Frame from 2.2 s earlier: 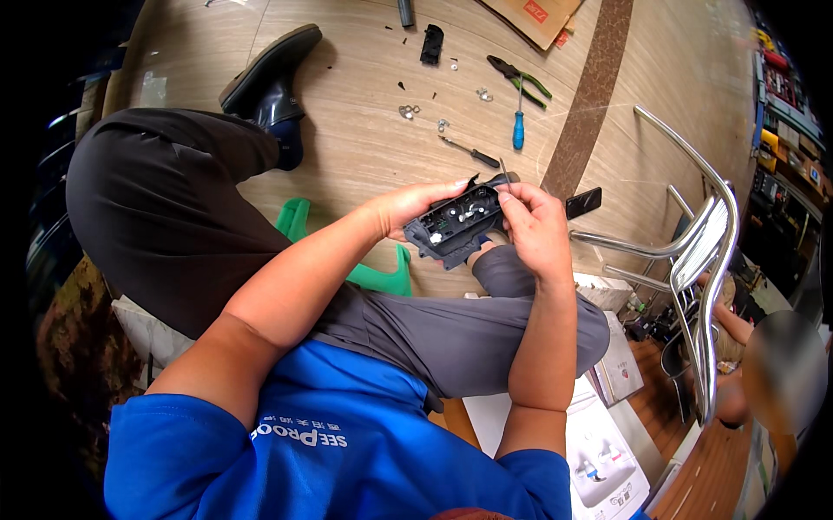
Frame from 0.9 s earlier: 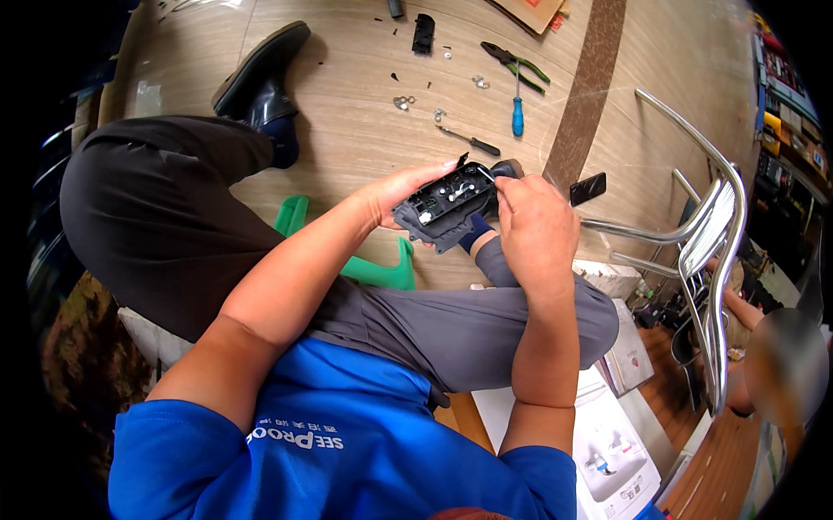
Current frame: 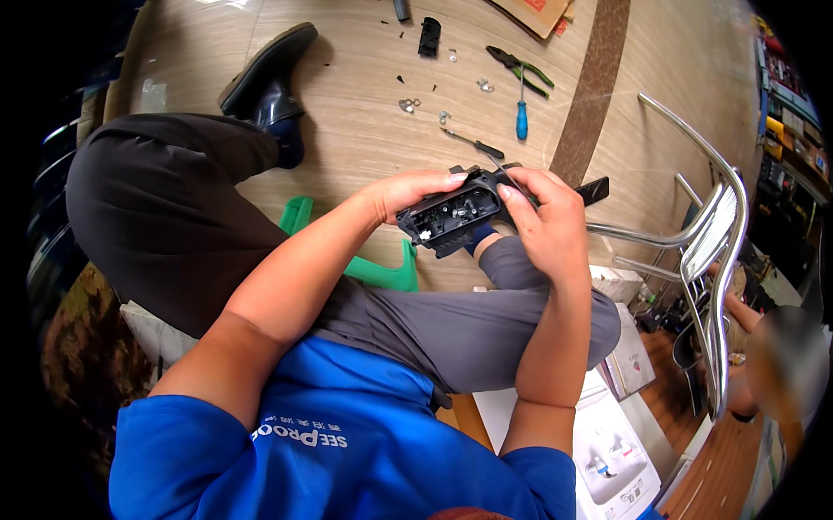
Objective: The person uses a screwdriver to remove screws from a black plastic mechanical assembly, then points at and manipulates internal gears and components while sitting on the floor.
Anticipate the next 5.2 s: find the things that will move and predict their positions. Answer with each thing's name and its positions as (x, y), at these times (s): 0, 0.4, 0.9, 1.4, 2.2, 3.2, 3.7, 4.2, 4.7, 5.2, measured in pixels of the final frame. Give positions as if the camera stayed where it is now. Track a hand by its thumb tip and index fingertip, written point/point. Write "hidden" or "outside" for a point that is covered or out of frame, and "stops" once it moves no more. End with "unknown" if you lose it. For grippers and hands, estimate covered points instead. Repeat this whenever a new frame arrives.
black plastic mechanical assembly: (453, 213) (447, 209) (471, 143) (468, 155) (477, 142) (478, 149) (456, 118) (461, 120) (454, 114) (443, 112)
thin metal screwdriver: (512, 181) (494, 187) (532, 169) (526, 210) (538, 171) (541, 160) (457, 167) (468, 163) (469, 154) (467, 149)
left hand: (461, 172)/(477, 197) (452, 144)/(476, 188) (385, 98)/(467, 137) (394, 116)/(476, 148) (455, 169)/(498, 126) (479, 190)/(494, 133) (471, 163)/(451, 95) (473, 169)/(449, 95) (468, 166)/(434, 92) (468, 160)/(422, 87)
right hand: (505, 191)/(509, 177) (489, 202)/(489, 183) (515, 170)/(516, 165) (489, 199)/(515, 167) (486, 187)/(534, 176) (508, 166)/(517, 165) (469, 208)/(472, 173) (472, 205)/(475, 168) (475, 212)/(479, 163) (473, 206)/(475, 159)

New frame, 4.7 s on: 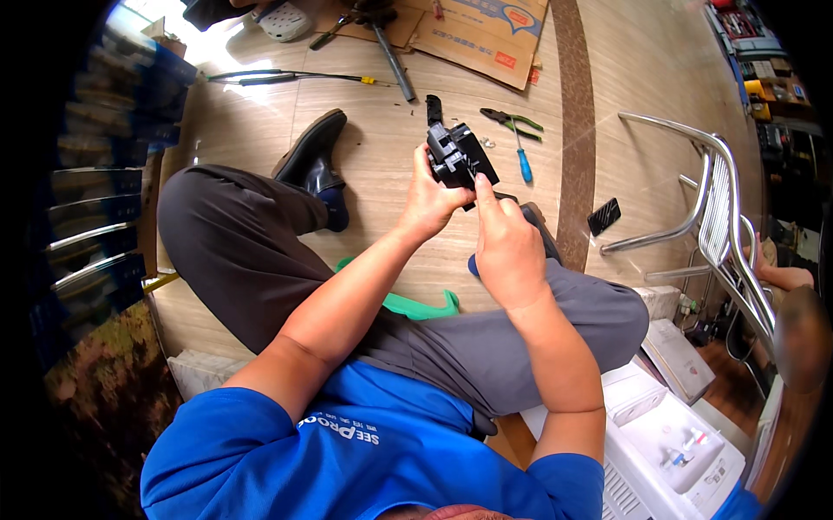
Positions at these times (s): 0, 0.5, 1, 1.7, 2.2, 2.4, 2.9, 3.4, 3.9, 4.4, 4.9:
black plastic mechanical assembly: (459, 156) (452, 157) (449, 154) (455, 161) (457, 164) (458, 166) (468, 174) (479, 183) (490, 193) (486, 193) (481, 185)
thin metal screwdriver: (474, 175) (473, 176) (470, 175) (477, 177) (482, 178) (484, 179) (495, 183) (507, 188) (527, 185) (521, 187) (511, 188)
left hand: (478, 191)/(442, 144) (477, 189)/(434, 142) (473, 186)/(428, 141) (478, 195)/(438, 147) (479, 197)/(442, 151) (476, 194)/(436, 152) (486, 209)/(453, 159) (491, 217)/(468, 165) (461, 158)/(491, 178) (460, 158)/(488, 179) (490, 202)/(479, 166)
right hand: (489, 220)/(482, 180) (488, 219)/(481, 183) (481, 209)/(477, 177) (486, 203)/(477, 170) (491, 203)/(482, 173) (490, 207)/(488, 179) (495, 207)/(492, 180) (512, 205)/(504, 179) (528, 198)/(521, 179) (521, 203)/(513, 180) (517, 208)/(508, 180)

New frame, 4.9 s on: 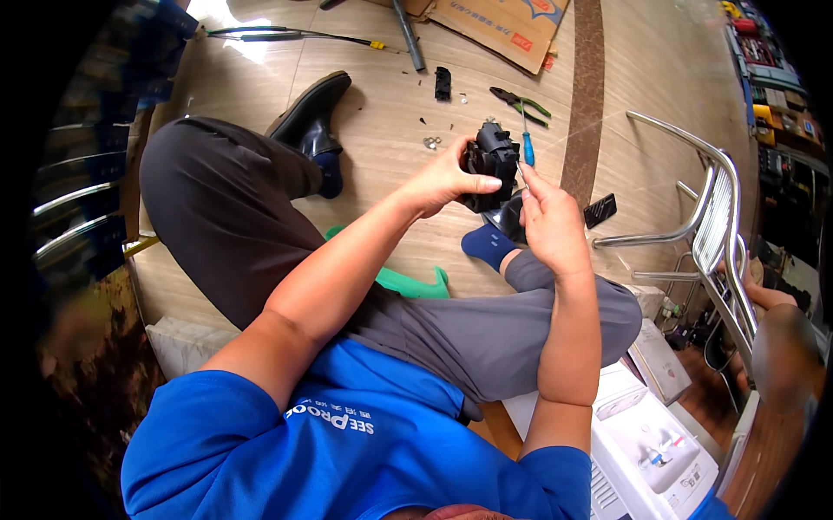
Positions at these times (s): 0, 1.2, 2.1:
black plastic mechanical assembly: (491, 164) (479, 159) (466, 144)
thin metal screwdriver: (522, 170) (491, 161) (484, 157)
left hand: (500, 182)/(489, 144) (493, 174)/(478, 143) (484, 172)/(448, 126)
right hand: (526, 192)/(520, 162) (501, 192)/(496, 162) (493, 186)/(490, 155)

